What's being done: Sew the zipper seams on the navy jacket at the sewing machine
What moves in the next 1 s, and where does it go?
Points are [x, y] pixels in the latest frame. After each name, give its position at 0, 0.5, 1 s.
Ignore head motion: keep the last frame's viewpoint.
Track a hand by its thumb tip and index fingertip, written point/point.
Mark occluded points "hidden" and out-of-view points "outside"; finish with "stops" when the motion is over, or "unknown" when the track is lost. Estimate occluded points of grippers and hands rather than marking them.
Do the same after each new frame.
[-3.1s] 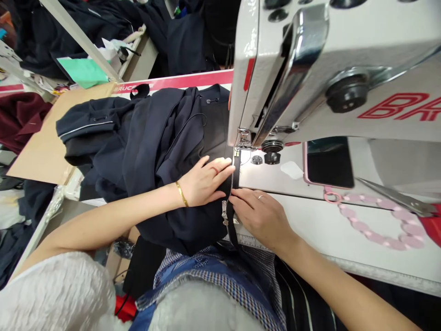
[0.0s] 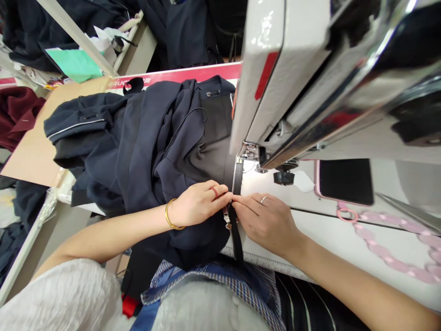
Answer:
left hand: [226, 200]/[231, 195] [228, 187]/[232, 182] [228, 177]/[231, 176]
right hand: [238, 207]/[234, 207] [241, 192]/[236, 194] [238, 191]/[234, 191]

